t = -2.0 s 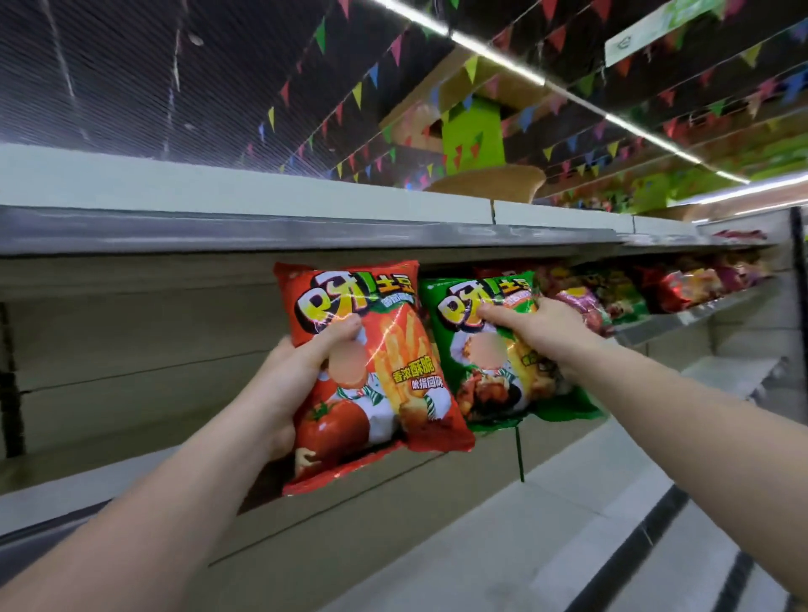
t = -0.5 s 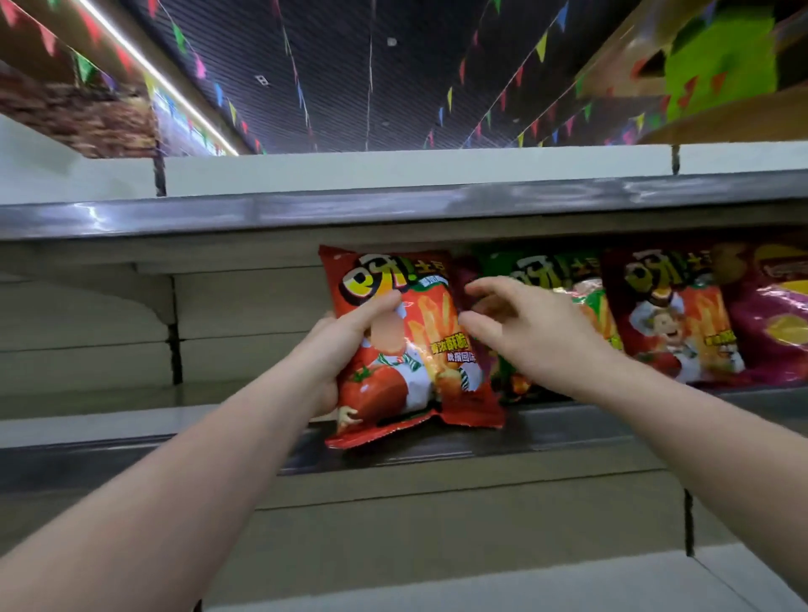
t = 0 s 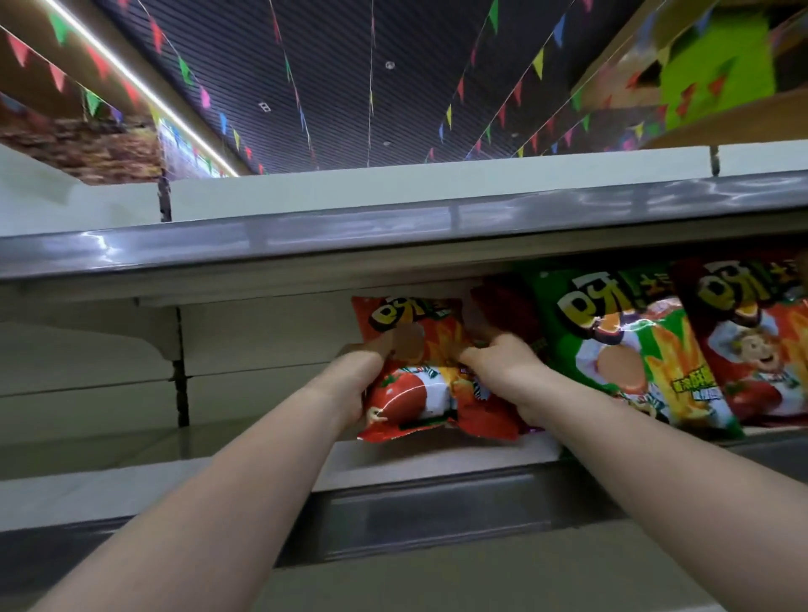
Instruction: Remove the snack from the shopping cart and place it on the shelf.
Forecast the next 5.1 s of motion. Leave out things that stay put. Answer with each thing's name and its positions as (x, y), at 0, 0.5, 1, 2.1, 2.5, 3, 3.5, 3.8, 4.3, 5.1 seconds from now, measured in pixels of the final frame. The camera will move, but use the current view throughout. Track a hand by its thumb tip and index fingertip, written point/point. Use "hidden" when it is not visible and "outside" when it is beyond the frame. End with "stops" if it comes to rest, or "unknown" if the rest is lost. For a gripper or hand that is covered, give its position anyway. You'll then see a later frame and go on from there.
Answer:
red tomato potato-stick bag: (427, 370) (442, 351) (442, 354) (449, 372) hidden hidden hidden hidden hidden hidden
left hand: (415, 341)/(419, 360) (440, 338)/(412, 335) (428, 358)/(424, 362) (180, 425)/(189, 415) outside unknown
right hand: (455, 350)/(464, 356) (465, 335)/(485, 322) (464, 347)/(478, 319) (245, 431)/(238, 421) outside unknown

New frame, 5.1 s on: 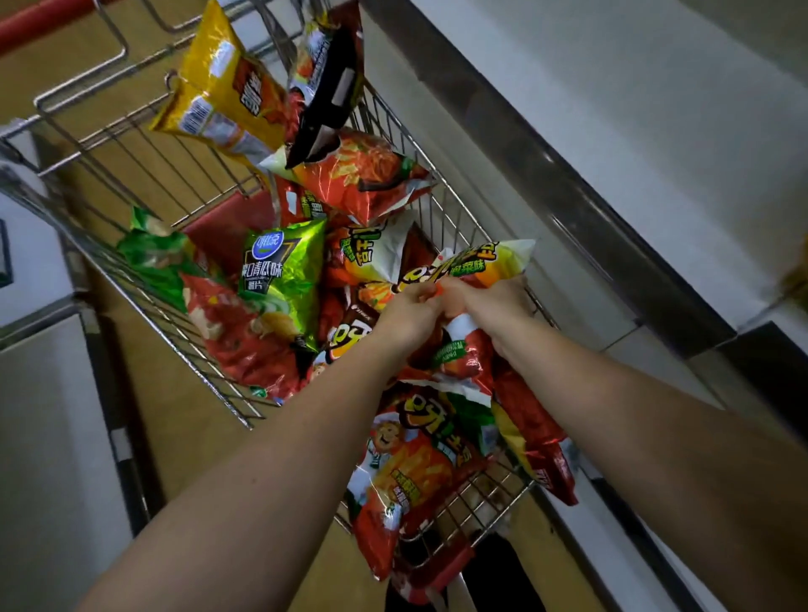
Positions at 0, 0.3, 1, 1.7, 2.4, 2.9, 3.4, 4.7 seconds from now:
orange and white potato-stick bag: (465, 318) (437, 313) (413, 392) (358, 330) (310, 339) (312, 338) (327, 343) hidden
red Copico tomato chip bag: (530, 429) (530, 429) (538, 411) (484, 309) (444, 328) (426, 339) (433, 345) hidden
left hand: (441, 295)/(436, 286) (423, 266)/(390, 268) (438, 388)/(395, 347) (358, 303)/(328, 298) (301, 317)/(275, 305) (323, 319)/(286, 303) (341, 326)/(304, 302) unknown
right hand: (438, 275)/(505, 281) (439, 276)/(455, 268) (485, 376)/(508, 347) (486, 270)/(484, 232) (487, 334)/(476, 308) (481, 281)/(463, 337) (400, 311)/(422, 307) outside

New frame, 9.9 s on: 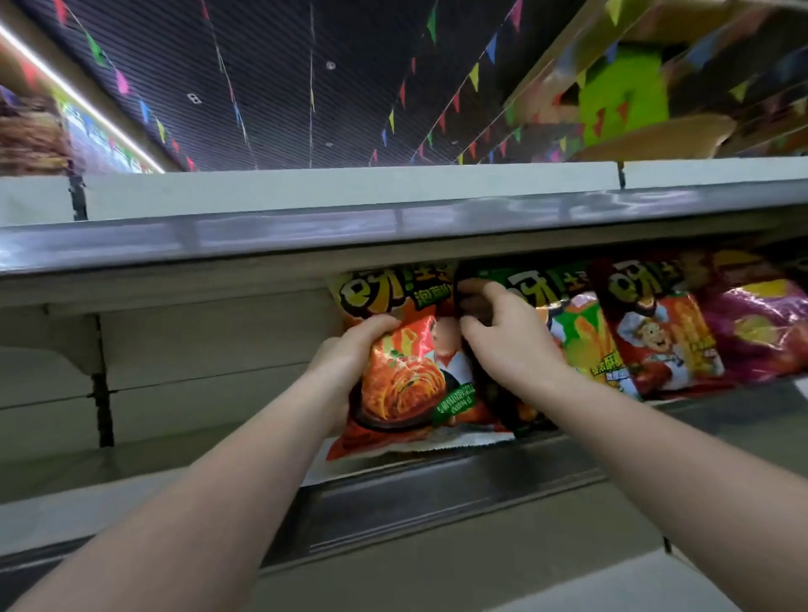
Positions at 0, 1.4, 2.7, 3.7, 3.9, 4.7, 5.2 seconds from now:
orange and white potato-stick bag: (407, 360) (425, 366) hidden hidden hidden hidden hidden
left hand: (408, 319)/(398, 339) (133, 395)/(153, 398) unknown
right hand: (464, 314)/(454, 279) (202, 420)/(191, 391) unknown

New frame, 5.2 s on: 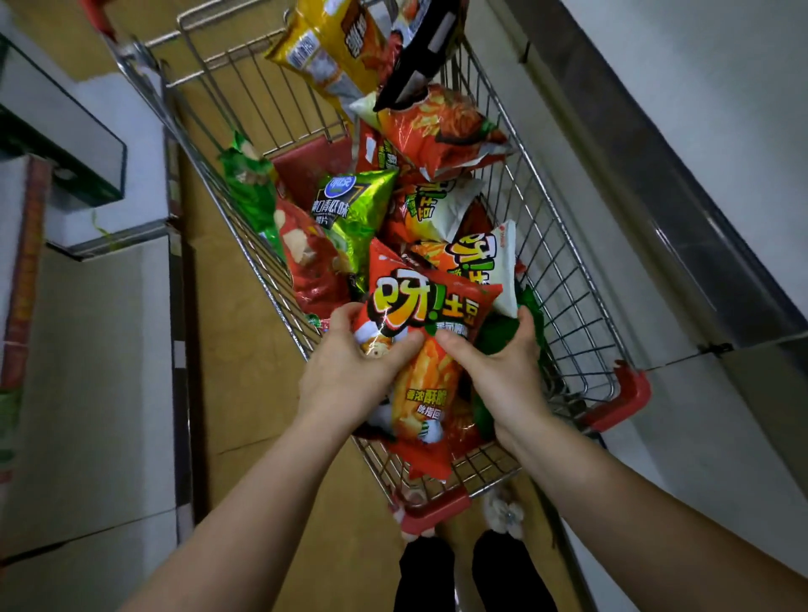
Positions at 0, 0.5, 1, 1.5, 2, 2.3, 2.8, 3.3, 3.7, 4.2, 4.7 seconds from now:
red tomato potato-stick bag: (420, 357) (457, 355) (470, 340) (477, 335) (503, 204) outside hidden hidden hidden hidden hidden
dark brown potato-stick bag: (395, 301) (395, 301) (395, 314) (398, 321) (354, 211) (254, 12) hidden hidden hidden hidden hidden
left hand: (424, 330)/(369, 299) (403, 295)/(386, 279) (413, 304)/(391, 278) (430, 330)/(381, 294) (410, 225)/(325, 181) (354, 2)/outside unknown
right hand: (439, 333)/(510, 297) (462, 332)/(470, 327) (473, 318)/(493, 315) (460, 308)/(494, 302) (473, 184)/(538, 149) outside unknown

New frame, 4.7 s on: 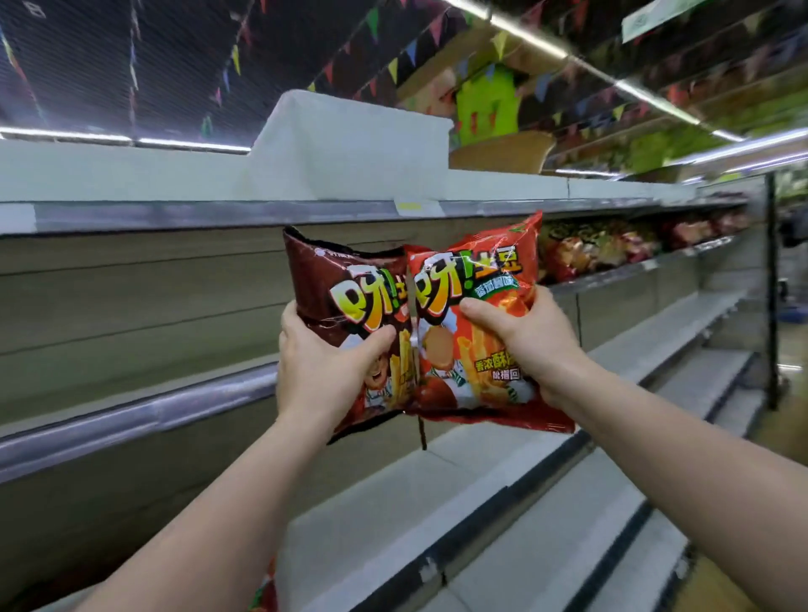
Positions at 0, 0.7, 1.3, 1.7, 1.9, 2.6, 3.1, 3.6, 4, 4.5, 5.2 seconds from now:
red tomato potato-stick bag: (480, 326) (601, 300) (598, 272) (560, 260) (539, 261) (485, 265) (496, 264) hidden hidden hidden hidden
dark brown potato-stick bag: (353, 331) (485, 304) (495, 281) (477, 285) (469, 290) (458, 287) (462, 280) (479, 275) (478, 274) (465, 274) (465, 274)
left hand: (398, 325)/(313, 293) (542, 294)/(470, 270) (550, 248)/(516, 265) (528, 252)/(500, 274) (524, 252)/(497, 280) (507, 256)/(504, 269) (509, 250)/(502, 260) (512, 252)/(504, 256) (514, 255)/(497, 255) (494, 245)/(477, 246) (449, 282)/(461, 283)
right hand: (455, 302)/(494, 289) (583, 274)/(605, 271) (587, 248)/(583, 261) (554, 237)/(549, 252) unknown

